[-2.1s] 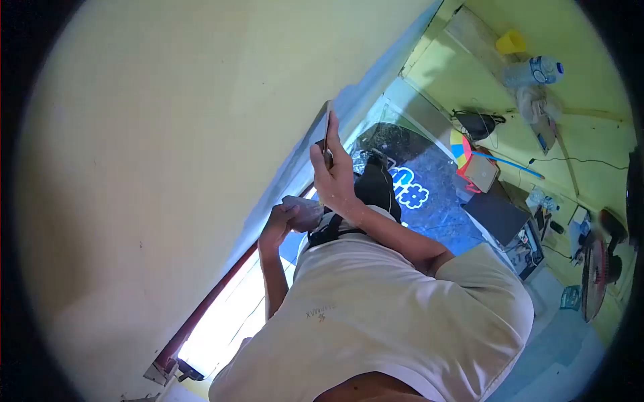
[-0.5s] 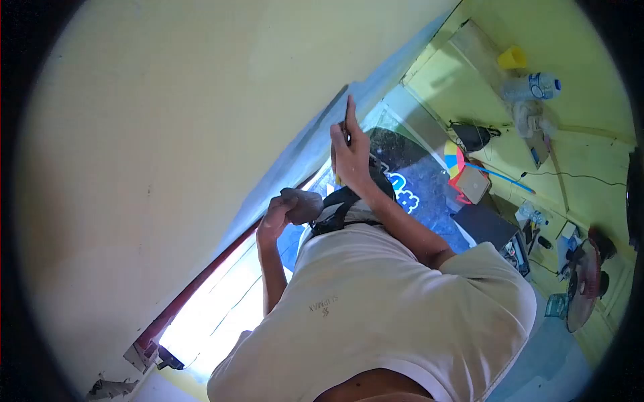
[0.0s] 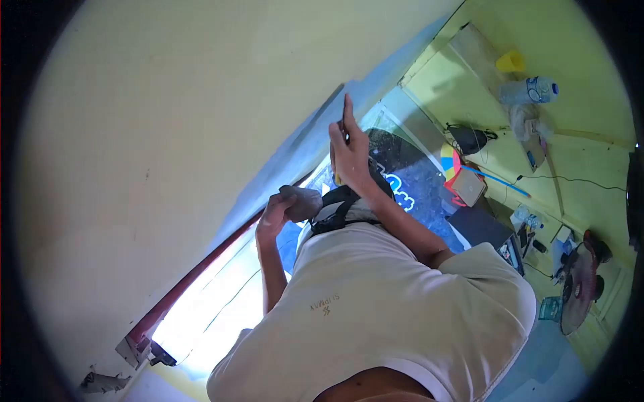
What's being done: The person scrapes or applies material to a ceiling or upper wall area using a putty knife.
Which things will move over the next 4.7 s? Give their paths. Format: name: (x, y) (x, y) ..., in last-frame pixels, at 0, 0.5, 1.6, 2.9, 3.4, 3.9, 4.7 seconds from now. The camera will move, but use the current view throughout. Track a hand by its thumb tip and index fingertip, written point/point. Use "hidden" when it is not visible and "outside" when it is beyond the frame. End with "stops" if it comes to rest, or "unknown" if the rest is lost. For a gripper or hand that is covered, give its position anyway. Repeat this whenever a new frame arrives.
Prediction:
yellow-handled putty knife: (343, 127) (343, 127) (356, 119) (350, 116) (352, 116) (345, 125) (354, 119)
left hand: (292, 194)/(297, 197) (293, 198)/(298, 196) (292, 194)/(299, 192) (283, 198)/(289, 194) (282, 202)/(288, 199) (284, 203)/(290, 199) (283, 208)/(288, 207)
right hand: (332, 125)/(349, 96) (332, 128)/(347, 99) (339, 118)/(357, 90) (336, 114)/(351, 86) (336, 113)/(350, 87) (328, 123)/(344, 93) (338, 116)/(354, 89)

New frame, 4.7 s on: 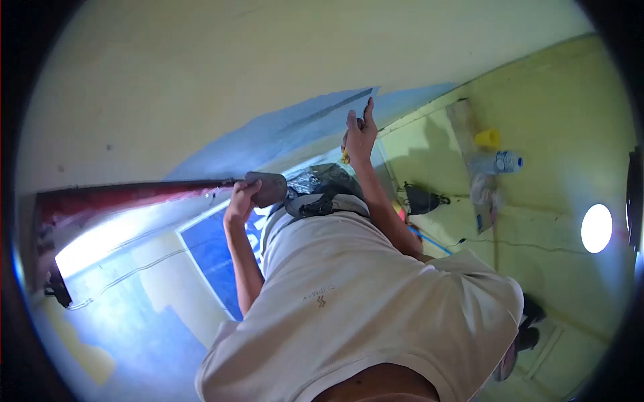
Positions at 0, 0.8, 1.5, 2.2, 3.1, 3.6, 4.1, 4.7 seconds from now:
wide gray scraper: (265, 188) (279, 176) (284, 167) (291, 169) (295, 169) stops
left hand: (258, 180)/(262, 182) (277, 166)/(281, 169) (282, 157)/(286, 159) (288, 161)/(291, 164) (296, 159)/(300, 162) (299, 159)/(299, 164) stops
right hand: (351, 114)/(369, 101) (352, 116)/(375, 105) (356, 114)/(377, 104) (353, 114)/(375, 104) (350, 116)/(376, 101) (354, 113)/(380, 100) stops

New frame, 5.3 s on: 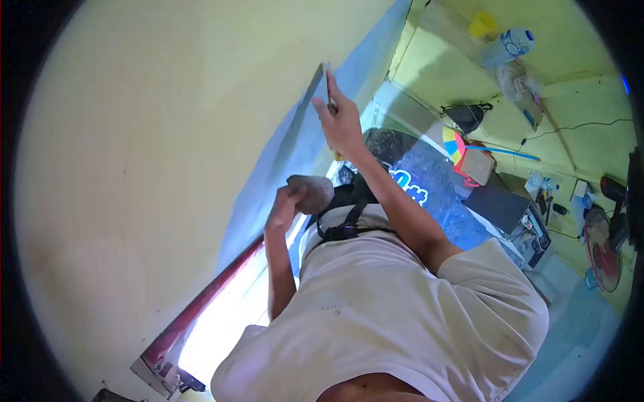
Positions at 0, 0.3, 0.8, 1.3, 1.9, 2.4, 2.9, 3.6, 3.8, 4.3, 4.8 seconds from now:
yellow-handled putty knife: (331, 105) (332, 104) (337, 97) (335, 103) (331, 113) (335, 107) (335, 107) (344, 93) (339, 104) (339, 110) (349, 96)
right hand: (316, 104)/(331, 76) (317, 105)/(330, 75) (322, 97)/(336, 68) (320, 100)/(332, 72) (316, 109)/(327, 79) (322, 105)/(332, 79) (320, 108)/(329, 80) (327, 88)/(339, 65) (322, 100)/(332, 76) (322, 109)/(331, 84) (336, 95)/(343, 68)

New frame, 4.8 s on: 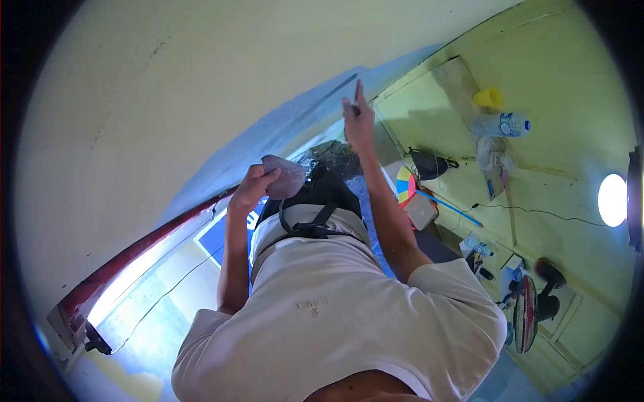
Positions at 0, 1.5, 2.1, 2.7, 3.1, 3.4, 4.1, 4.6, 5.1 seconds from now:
yellow-handled putty knife: (355, 108) (372, 96) (373, 94) (363, 105) (356, 106) (362, 102) (379, 88) (355, 151) (379, 179)
wide gray scraper: (284, 177) (282, 175) (284, 174) (286, 173) (288, 173) (288, 173) (294, 164) (318, 137) (337, 135)
left hand: (278, 168)/(281, 173) (275, 164)/(281, 167) (278, 167)/(282, 170) (282, 165)/(285, 168) (282, 165)/(287, 166) (281, 165)/(285, 166) (289, 156)/(294, 157) (313, 121)/(320, 126) (331, 142)/(328, 147)
right hand: (344, 101)/(363, 81) (358, 85)/(375, 70) (364, 85)/(380, 74) (352, 101)/(369, 82) (347, 98)/(364, 79) (352, 95)/(368, 79) (369, 83)/(386, 73) (346, 154)/(346, 129) (378, 185)/(365, 171)

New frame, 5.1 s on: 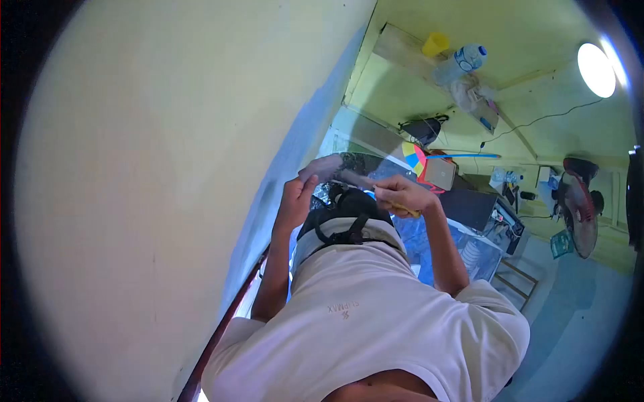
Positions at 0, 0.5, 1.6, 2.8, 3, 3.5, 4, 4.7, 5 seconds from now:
yellow-handled putty knife: (373, 186) (373, 197) (385, 214) (363, 224) (377, 197) (377, 192) (365, 191) (317, 140) (316, 143)
wide gray scraper: (319, 169) (320, 183) (304, 212) (310, 207) (300, 207) (305, 204) (306, 195) (288, 229) (288, 243)
left hand: (317, 178)/(319, 182) (312, 188)/(320, 188) (299, 217)/(304, 215) (307, 221)/(314, 201) (304, 223)/(309, 204) (303, 212)/(309, 192) (304, 210)/(307, 194) (288, 237)/(287, 240) (288, 251)/(287, 262)
right hand: (374, 192)/(359, 184) (367, 206)/(359, 183) (383, 218)/(368, 196) (370, 226)/(385, 238) (379, 212)/(376, 221) (373, 201)/(374, 214) (365, 199)/(350, 187) (308, 137)/(309, 115) (302, 145)/(311, 114)

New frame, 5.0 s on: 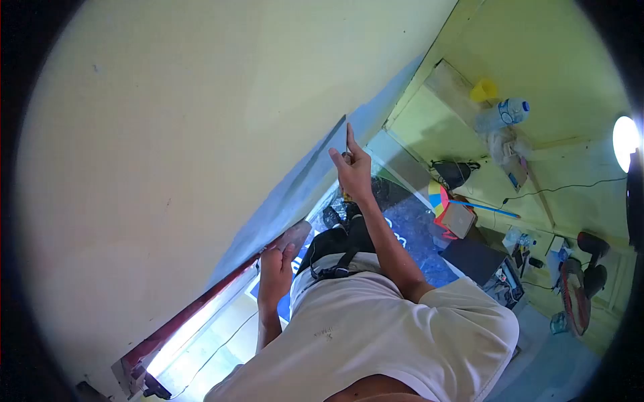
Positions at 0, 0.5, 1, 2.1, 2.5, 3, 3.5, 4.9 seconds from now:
yellow-handled putty knife: (346, 154) (351, 146) (349, 151) (359, 141) (358, 142) (352, 153) (362, 143) (364, 147)
wide gray scraper: (292, 239) (289, 242) (290, 239) (294, 235) (299, 231) (301, 230) (300, 233) (301, 241)
left hand: (290, 246)/(286, 257) (288, 249)/(281, 264) (288, 246)/(281, 261) (289, 241)/(283, 257) (296, 237)/(290, 252) (299, 236)/(292, 252) (297, 238)/(292, 252) (300, 246)/(297, 256)
right hand: (333, 151)/(349, 125) (336, 142)/(354, 119) (334, 148)/(350, 124) (346, 138)/(362, 114) (345, 140)/(360, 115) (339, 150)/(352, 125) (349, 139)/(362, 114) (350, 148)/(360, 122)

